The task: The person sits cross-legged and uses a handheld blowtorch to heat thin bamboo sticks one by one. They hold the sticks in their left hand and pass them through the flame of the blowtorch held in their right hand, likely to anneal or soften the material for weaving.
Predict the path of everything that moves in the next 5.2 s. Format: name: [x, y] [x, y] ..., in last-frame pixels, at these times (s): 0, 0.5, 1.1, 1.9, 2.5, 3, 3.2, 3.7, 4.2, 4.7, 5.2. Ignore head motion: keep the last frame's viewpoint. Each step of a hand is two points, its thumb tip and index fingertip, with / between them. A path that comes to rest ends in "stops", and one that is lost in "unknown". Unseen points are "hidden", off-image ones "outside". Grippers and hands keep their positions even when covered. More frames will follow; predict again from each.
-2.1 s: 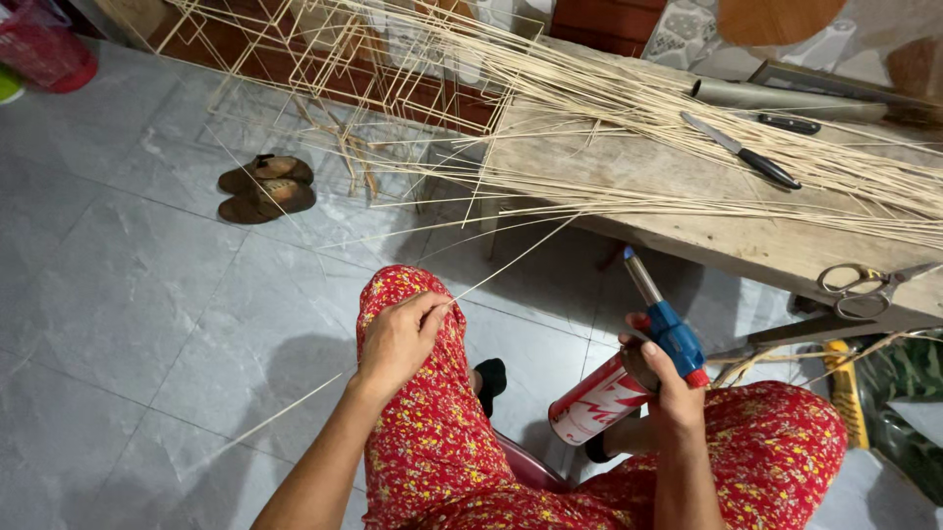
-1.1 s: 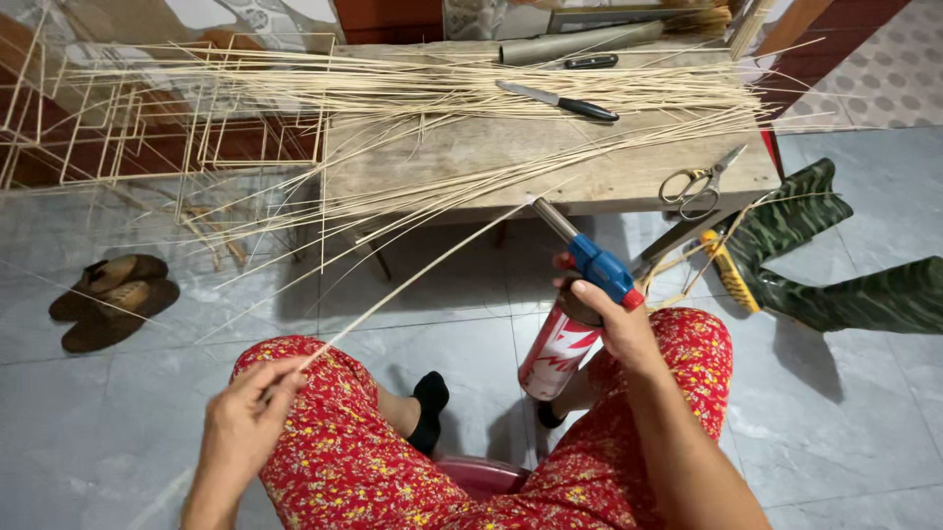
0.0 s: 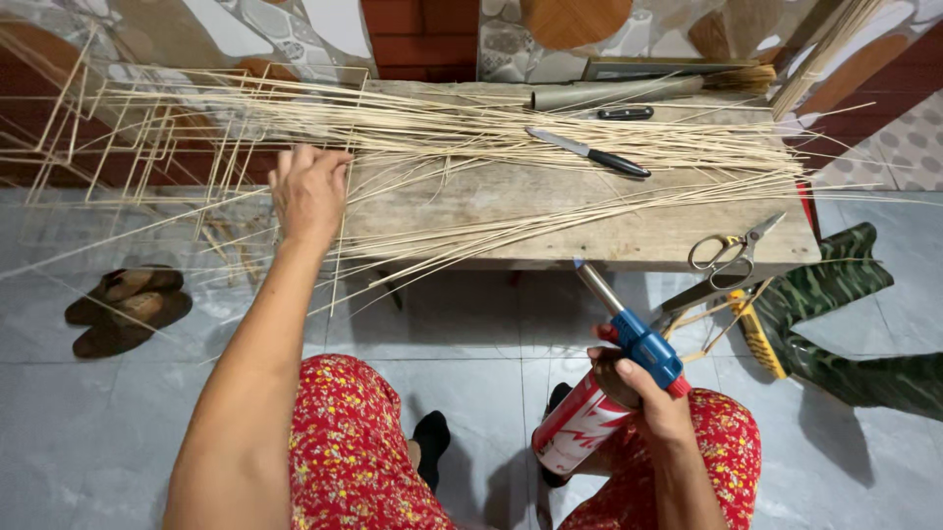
blue blowtorch on red gas canister: [613, 380] [607, 379] [603, 371] [602, 369] [598, 369] [595, 371] [590, 369] [585, 372] [583, 370] [584, 373] [593, 374]
thin bamboo stick: hidden hidden hidden hidden hidden hidden hidden hidden hidden [371, 186] [329, 353]
left hand: [345, 172]/[347, 161] [320, 181]/[320, 172] [319, 187]/[318, 171] [307, 164]/[310, 153] [318, 175]/[317, 171] [347, 190]/[342, 186] [387, 223]/[386, 216] [409, 230]/[404, 225] [400, 210]/[396, 204] [375, 183]/[379, 174] [331, 356]/[327, 352]
right hand: [622, 363]/[612, 329] [617, 369]/[606, 333] [615, 361]/[604, 327] [612, 361]/[599, 328] [610, 361]/[599, 328] [603, 362]/[594, 327] [602, 362]/[590, 326] [593, 362]/[586, 327] [588, 363]/[580, 327] [586, 365]/[579, 330] [601, 364]/[591, 325]

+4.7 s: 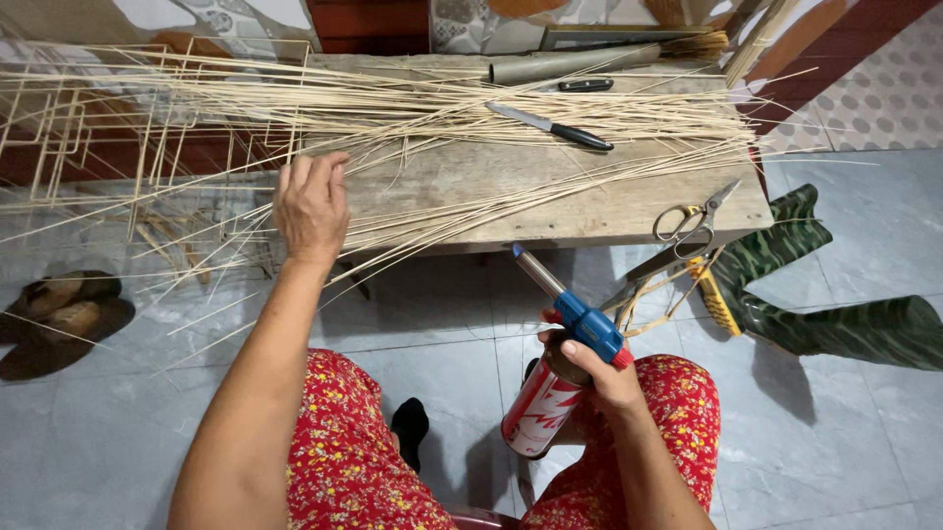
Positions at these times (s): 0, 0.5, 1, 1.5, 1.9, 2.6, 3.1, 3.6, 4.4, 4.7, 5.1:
blue blowtorch on red gas canister: [564, 355] [574, 355] [577, 348] [609, 342] [628, 341] [604, 340] [585, 348] [562, 355] [585, 328] [582, 329] [572, 343]
thin bamboo stick: [336, 171] [300, 350] [402, 388] [512, 351] [478, 330] [425, 368] [387, 393] [394, 399] [403, 395] stops
left hand: [340, 167]/[343, 157] [303, 353]/[298, 349] [293, 504]/[263, 456] [549, 343]/[534, 315] [481, 330]/[495, 331] [438, 375]/[429, 344] [379, 418]/[388, 404] [387, 419]/[394, 403] stops
right hand: [566, 346]/[558, 312] [582, 345]/[570, 307] [582, 338]/[569, 301] [625, 331]/[612, 294] [652, 333]/[629, 296] [618, 328]/[608, 294] [592, 337]/[585, 303] [559, 346]/[550, 313] [587, 310]/[584, 279] [584, 311]/[581, 278] [570, 330]/[562, 297]

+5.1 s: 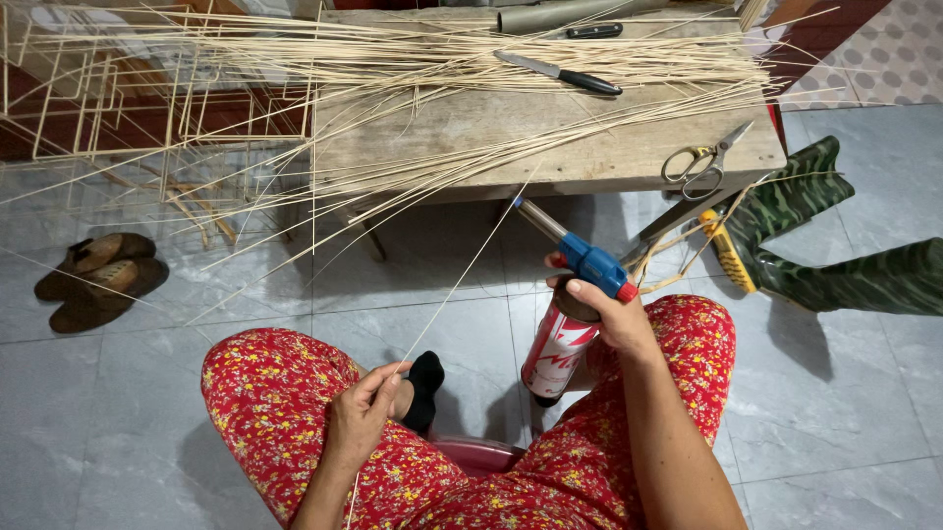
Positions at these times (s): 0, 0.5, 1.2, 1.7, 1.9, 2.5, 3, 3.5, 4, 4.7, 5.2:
blue blowtorch on red gas canister: [575, 299] [586, 279] [575, 300] [563, 320] [560, 323] [549, 336] [540, 349] [555, 319] [573, 288] [556, 297] [527, 334]
thin bamboo stick: [408, 355] [409, 354] [407, 353] [403, 356] [402, 354] [399, 354] [396, 354] [399, 356] [402, 357] [396, 327] [391, 319]
left hand: [396, 379]/[403, 364] [396, 379]/[404, 363] [395, 378]/[403, 362] [393, 378]/[401, 362] [393, 378]/[401, 361] [391, 375]/[398, 359] [389, 375]/[396, 359] [391, 376]/[398, 360] [392, 379]/[400, 362] [391, 345]/[398, 330] [391, 326]/[397, 310]
right hand: [572, 285]/[565, 253] [588, 258]/[585, 229] [571, 285]/[563, 255] [555, 309]/[545, 278] [551, 313]/[541, 280] [539, 335]/[525, 305] [523, 348]/[506, 325] [547, 309]/[537, 276] [573, 271]/[568, 240] [550, 281]/[541, 250] [513, 328]/[499, 293]

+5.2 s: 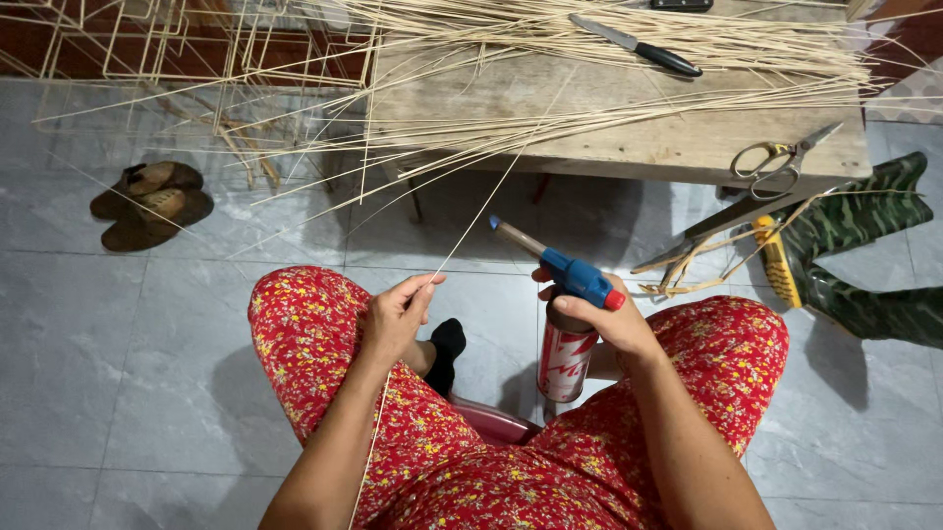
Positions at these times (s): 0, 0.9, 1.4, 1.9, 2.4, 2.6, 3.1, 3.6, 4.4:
blue blowtorch on red gas canister: [570, 311] [564, 311] [551, 325] [560, 314] [554, 321] stops
thin bamboo stick: [433, 280] [437, 279] [437, 281] [439, 278] [446, 270] [448, 255] [456, 255] [453, 248] [433, 273]
left hand: [433, 287]/[440, 272] [439, 288]/[445, 273] [440, 288]/[447, 275] [440, 286]/[447, 272] [436, 286]/[449, 279] [432, 290]/[447, 284] [441, 293]/[447, 285] [436, 290]/[444, 284] [414, 334]/[426, 322]
right hand: [558, 303]/[546, 266] [554, 301]/[544, 269] [537, 320]/[524, 294] [550, 302]/[539, 270] [542, 314]/[529, 283] [547, 304]/[536, 273] [540, 314]/[527, 284] stops

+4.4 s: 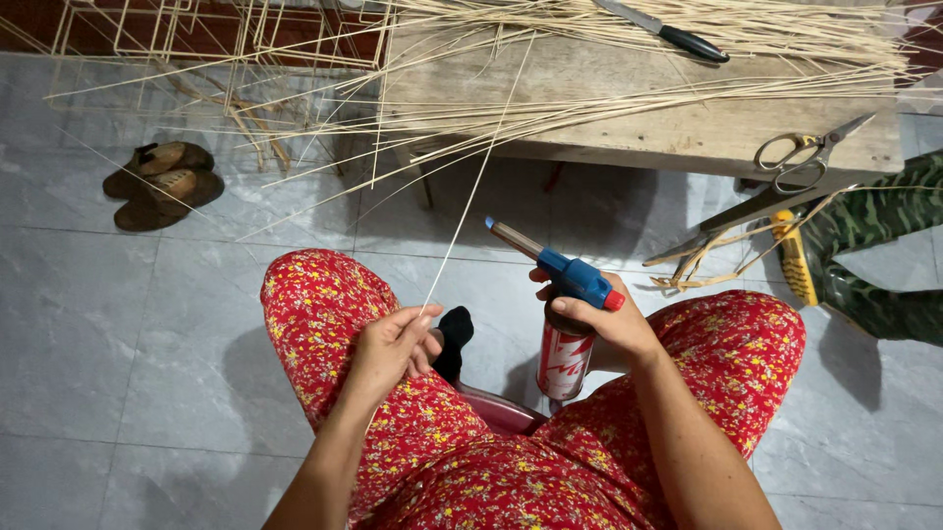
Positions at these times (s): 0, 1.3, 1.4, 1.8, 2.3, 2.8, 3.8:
blue blowtorch on red gas canister: [569, 312] [567, 322] [568, 322] [581, 297] [580, 314] [584, 302] [588, 296]
thin bamboo stick: [445, 261] [457, 265] [461, 262] [467, 259] [471, 249] [469, 249] [463, 252]
left hand: [424, 322]/[437, 310] [444, 307]/[453, 295] [444, 306]/[453, 294] [448, 304]/[457, 294] [474, 260]/[480, 253] [440, 315]/[432, 282] [457, 275]/[461, 265]
right hand: [556, 303]/[544, 273] [552, 319]/[536, 288] [552, 320]/[537, 291] [573, 284]/[562, 254] [565, 307]/[550, 278] [572, 291]/[561, 258] [579, 283]/[568, 251]

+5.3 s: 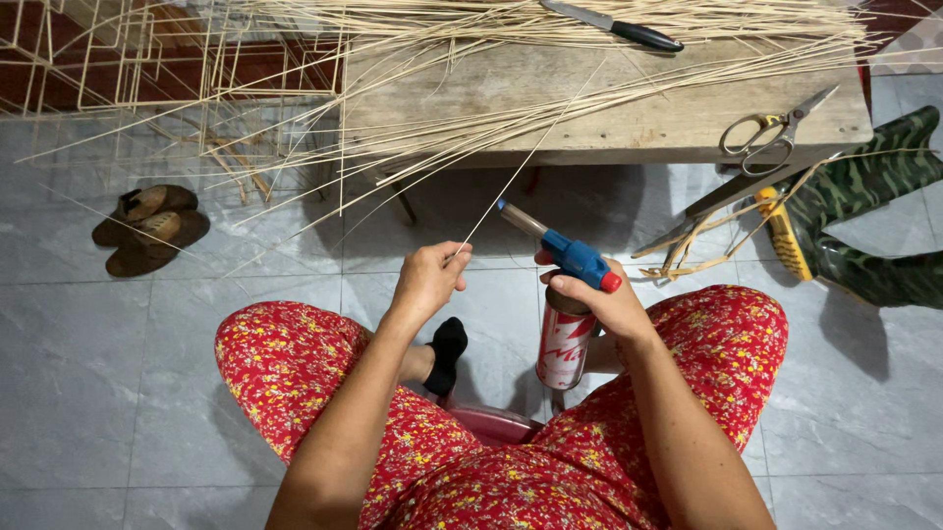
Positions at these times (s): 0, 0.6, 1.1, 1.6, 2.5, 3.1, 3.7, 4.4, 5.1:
blue blowtorch on red gas canister: [567, 294] [564, 296] [555, 308] [560, 294] [559, 292] [559, 298] [559, 308] [556, 312] [563, 294]
thin bamboo stick: [460, 247] [452, 254] [407, 287] [417, 298] [413, 305] [414, 292] [431, 274] [447, 255] [435, 270]
left hand: [468, 254]/[470, 246] [433, 318]/[414, 262] [393, 341]/[401, 325] [399, 337]/[414, 326] [399, 325]/[401, 311] [405, 309]/[409, 293] [427, 289]/[430, 274] [449, 263]/[448, 254] [444, 281]/[428, 243]
right hand: [555, 280]/[549, 253] [550, 282]/[542, 258] [540, 300]/[528, 272] [549, 279]/[539, 253] [546, 275]/[536, 247] [547, 285]/[537, 256] [545, 299]/[533, 268] [542, 304]/[528, 274] [551, 279]/[541, 252]

